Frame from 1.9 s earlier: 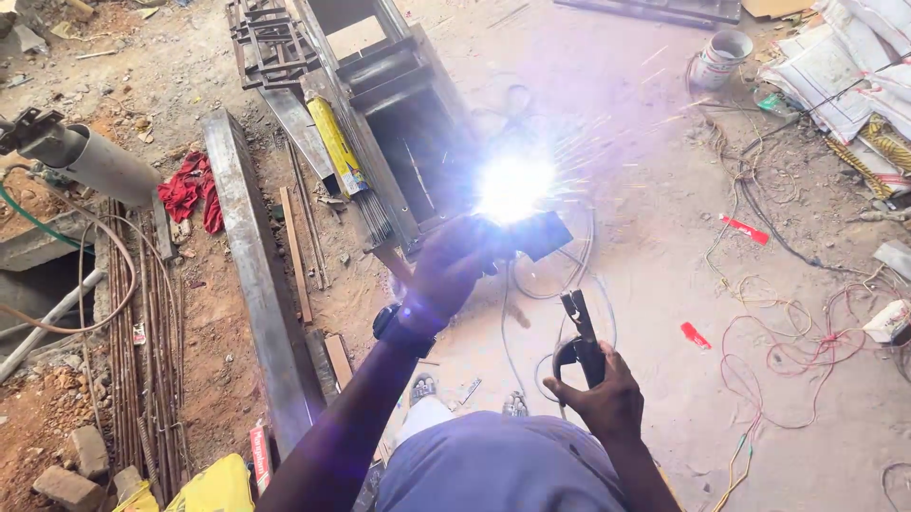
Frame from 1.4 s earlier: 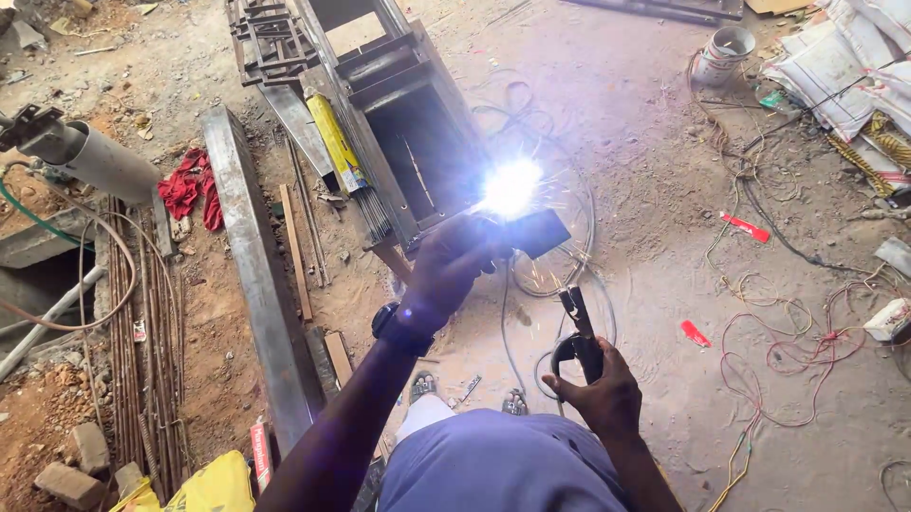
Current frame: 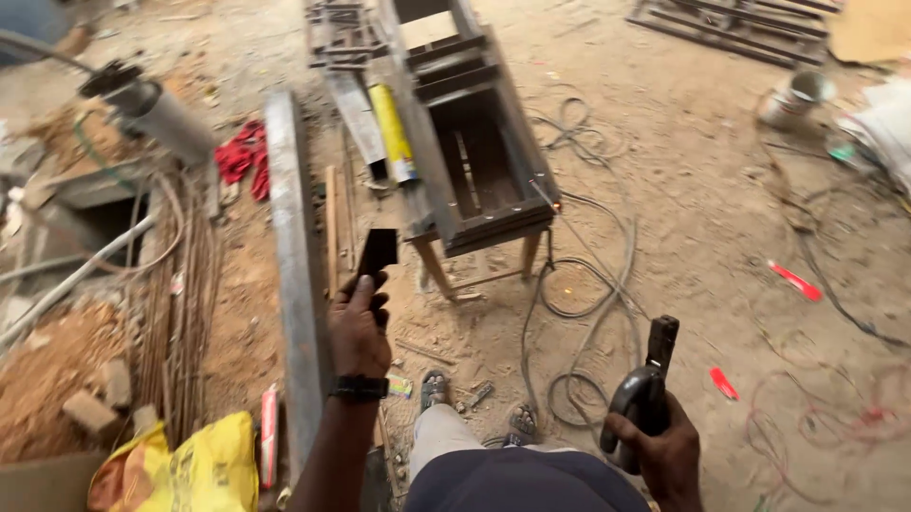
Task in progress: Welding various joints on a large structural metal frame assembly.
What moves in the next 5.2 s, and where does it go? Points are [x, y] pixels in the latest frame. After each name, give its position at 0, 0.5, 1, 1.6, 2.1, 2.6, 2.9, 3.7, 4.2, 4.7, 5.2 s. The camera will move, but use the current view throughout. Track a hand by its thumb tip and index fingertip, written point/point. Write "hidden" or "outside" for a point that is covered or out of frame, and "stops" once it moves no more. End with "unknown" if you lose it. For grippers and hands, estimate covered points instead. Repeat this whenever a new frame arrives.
dark rectangular welding glass: [377, 253] [385, 237] [507, 263] [500, 258] [499, 250] stops
electrode holder with welding rod: [653, 377] [580, 352] [573, 351] [575, 345] stops
left hand: [363, 280]/[360, 274] [368, 267]/[363, 257] [457, 281]/[461, 263] [460, 272]/[467, 264] [461, 267]/[464, 252] stops
right hand: [612, 417]/[632, 401] [550, 405]/[579, 361] [544, 403]/[590, 345] [548, 398]/[596, 339] [551, 394]/[598, 334] stops

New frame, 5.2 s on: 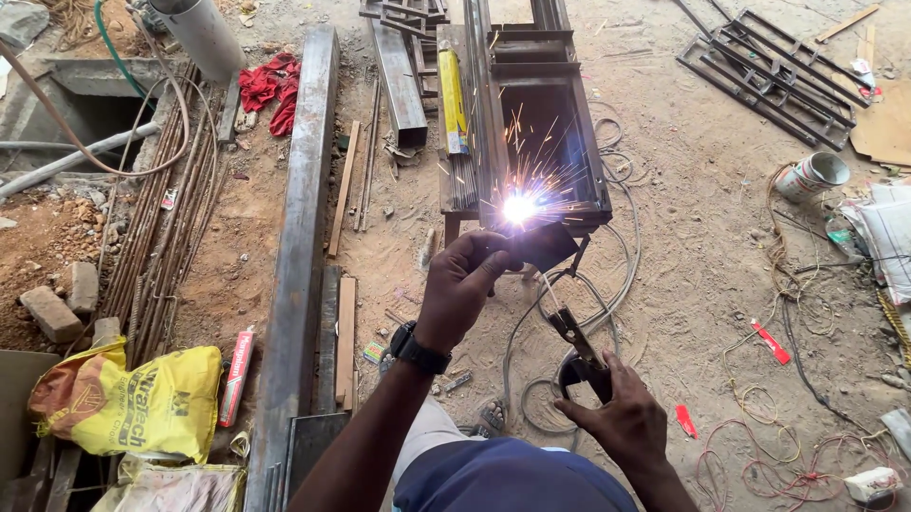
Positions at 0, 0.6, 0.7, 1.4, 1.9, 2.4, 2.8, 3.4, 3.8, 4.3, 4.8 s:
dark rectangular welding glass: [544, 246] [544, 248] [544, 248] [543, 250] [543, 250] [542, 249] [543, 250] [542, 250] [489, 216] [454, 195] [519, 229]
electrode holder with welding rod: [582, 354] [585, 356] [585, 357] [585, 358] [585, 358] [585, 358] [585, 358] [585, 359] [610, 363] [579, 385] [572, 379]
left hand: [506, 255]/[509, 246] [506, 257]/[509, 245] [506, 257]/[509, 244] [507, 261]/[509, 249] [507, 260]/[510, 251] [506, 259]/[508, 247] [506, 260]/[509, 249] [505, 258]/[508, 245] [467, 241]/[469, 230] [431, 217]/[431, 207] [475, 239]/[476, 226]
right hand: [558, 407]/[611, 350] [560, 409]/[613, 352] [560, 408]/[614, 353] [561, 411]/[611, 351] [561, 408]/[611, 353] [560, 409]/[609, 353] [560, 408]/[609, 352] [562, 408]/[609, 351] [580, 404]/[617, 375] [583, 409]/[609, 391] [577, 403]/[601, 386]

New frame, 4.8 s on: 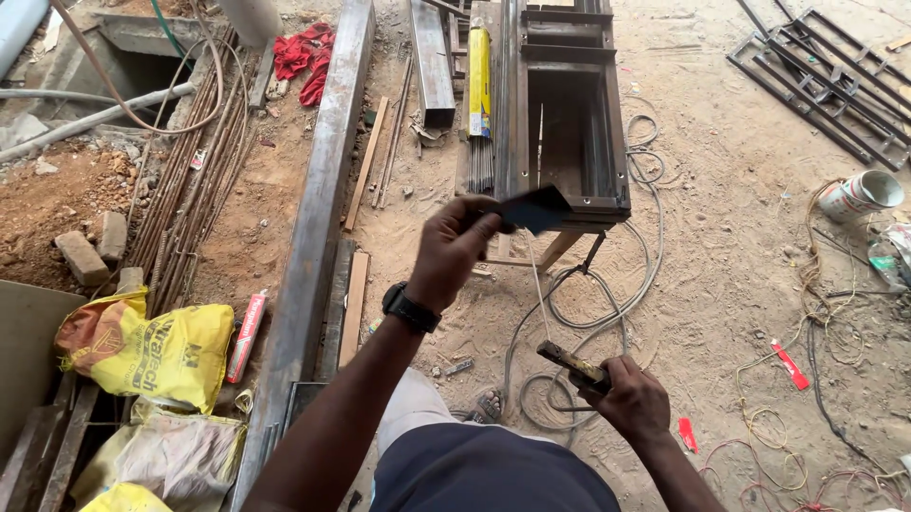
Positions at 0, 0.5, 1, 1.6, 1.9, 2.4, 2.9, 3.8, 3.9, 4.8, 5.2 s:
dark rectangular welding glass: [534, 209] [548, 236] [548, 235] [546, 234] [547, 234] [549, 231] [545, 229] [546, 231] [546, 230] [545, 235] [469, 187]
left hand: [487, 216]/[490, 203] [513, 238]/[519, 229] [514, 236]/[518, 230] [513, 235]/[517, 229] [512, 235]/[516, 230] [513, 234]/[516, 229] [510, 234]/[516, 227] [512, 235]/[517, 230] [513, 234]/[517, 230] [512, 238]/[516, 232] [451, 209]/[451, 200]
right hand: [580, 391]/[606, 376] [578, 388]/[604, 371] [579, 387]/[606, 371] [581, 383]/[607, 367] stops

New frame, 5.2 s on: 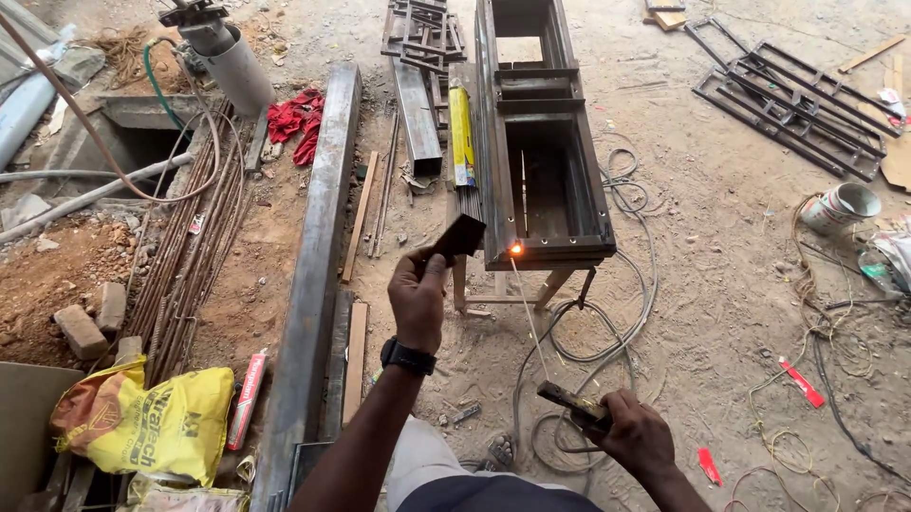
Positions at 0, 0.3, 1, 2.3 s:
dark rectangular welding glass: [458, 238] [457, 236] [521, 279] [514, 278]
left hand: [442, 259]/[442, 250] [436, 256]/[435, 246] [496, 283]/[502, 270] [484, 287]/[489, 277]

